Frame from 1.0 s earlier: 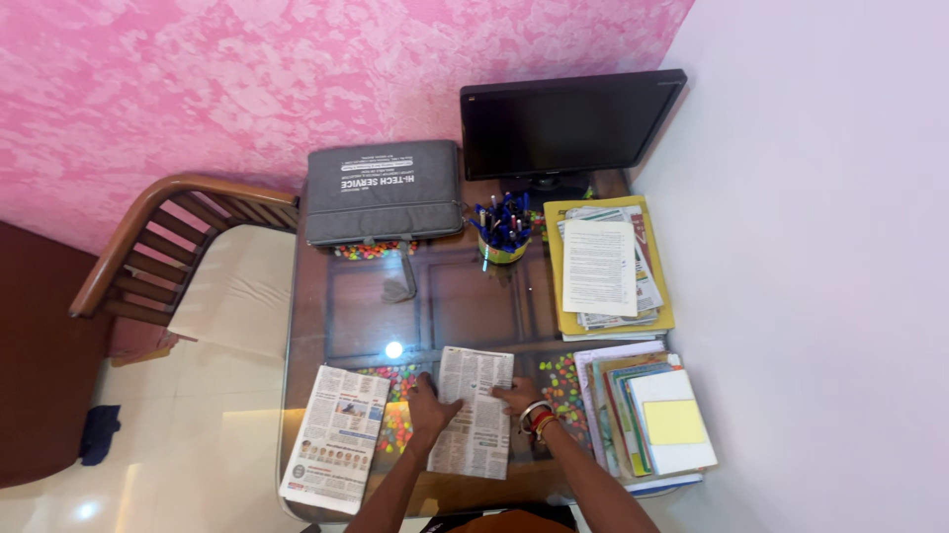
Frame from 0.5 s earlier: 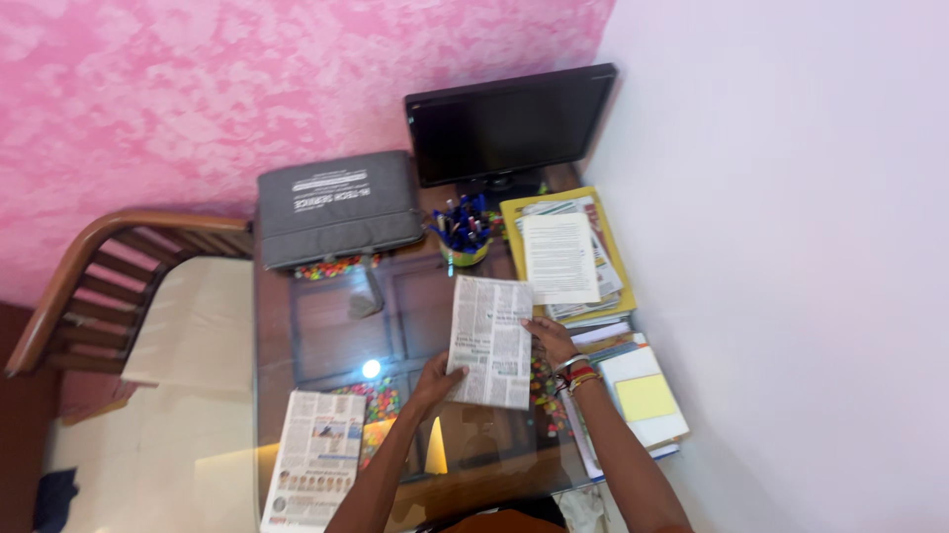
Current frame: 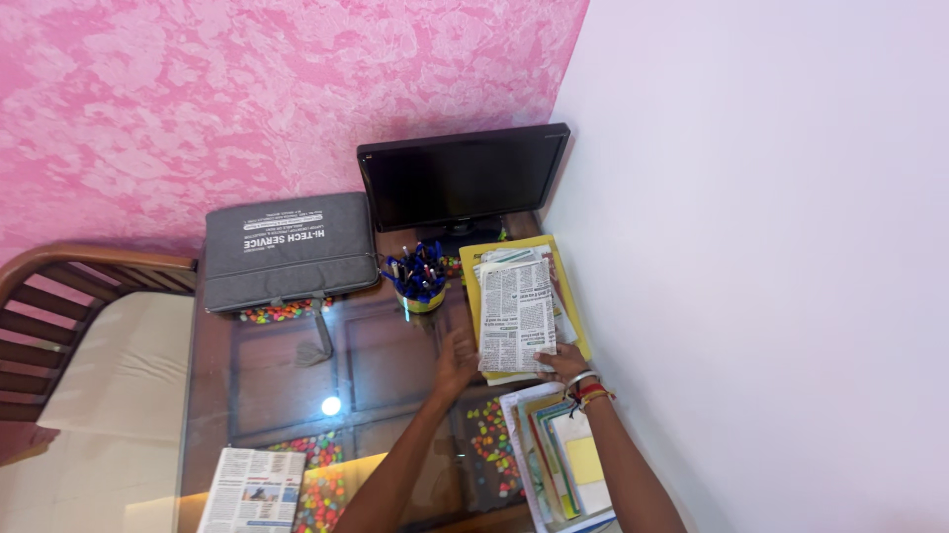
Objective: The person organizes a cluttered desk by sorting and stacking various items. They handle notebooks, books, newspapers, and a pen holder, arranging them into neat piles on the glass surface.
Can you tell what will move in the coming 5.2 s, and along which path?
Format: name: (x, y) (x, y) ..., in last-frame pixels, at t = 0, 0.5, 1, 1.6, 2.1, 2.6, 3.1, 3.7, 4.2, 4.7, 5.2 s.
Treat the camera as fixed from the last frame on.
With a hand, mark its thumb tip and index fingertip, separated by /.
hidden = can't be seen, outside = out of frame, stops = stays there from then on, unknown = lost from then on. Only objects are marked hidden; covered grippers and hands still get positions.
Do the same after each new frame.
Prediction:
folded newspaper with color photos: (249, 508) (249, 508) outside (299, 529) (394, 425) (510, 333) (527, 304) (529, 306) (534, 296) (522, 303) (522, 303)
left hand: (481, 353)/(463, 326) (317, 452)/(286, 436) (250, 528)/(202, 513) (278, 511)/(261, 496) (374, 448)/(375, 438) (478, 385)/(468, 358) (491, 333)/(475, 312) (503, 293)/(474, 273) (526, 330)/(489, 311) (489, 343)/(467, 315) (354, 408)/(353, 367)
right hand: (530, 352)/(531, 347) (516, 344)/(543, 326) (348, 476)/(356, 473) (321, 494)/(318, 481) (414, 441)/(413, 427) (531, 358)/(532, 345) (553, 318)/(576, 298) (535, 287)/(557, 262) (553, 314)/(577, 294) (555, 334)/(563, 310) (508, 401)/(535, 370)

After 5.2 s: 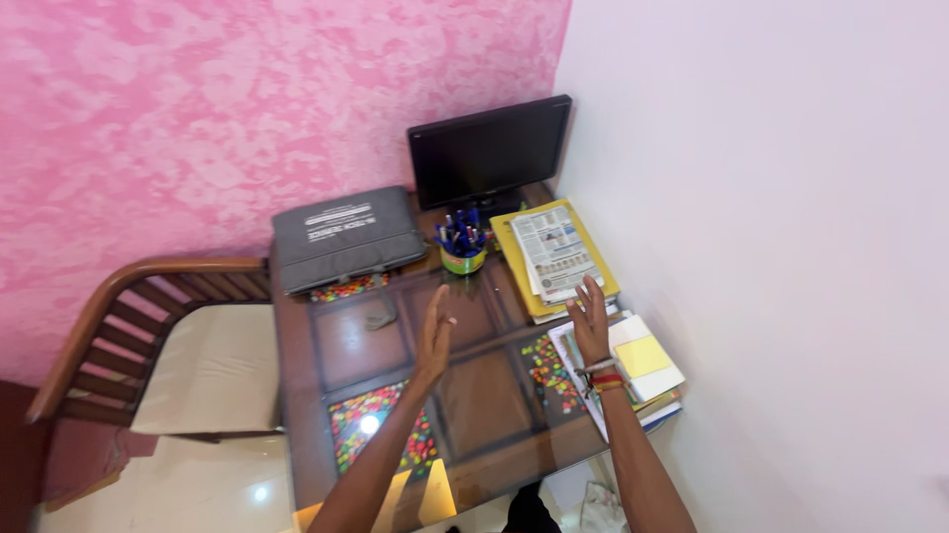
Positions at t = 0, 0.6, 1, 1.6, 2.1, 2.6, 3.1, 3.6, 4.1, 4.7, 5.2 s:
yellow-green pen holder with blue pens: (463, 247) (463, 247) (463, 247) (463, 247) (463, 247) (463, 247) (460, 256) (460, 265) stops
left hand: (448, 320)/(442, 288) (404, 412)/(393, 378) (398, 460)/(379, 421) (351, 404)/(340, 369) (398, 351)/(383, 315) (448, 284)/(438, 258) (453, 270)/(443, 242) (447, 282)/(426, 253) (410, 303)/(406, 290) (376, 334)/(374, 316) (390, 370)/(369, 317)
right hand: (570, 303)/(586, 277) (532, 402)/(549, 364) (533, 427)/(550, 385) (473, 393)/(494, 356) (458, 346)/(483, 319) (463, 270)/(496, 239) (454, 270)/(479, 235) (462, 282)/(495, 251) (466, 318)/(496, 293) (465, 353)/(495, 329) (482, 374)/(518, 343)

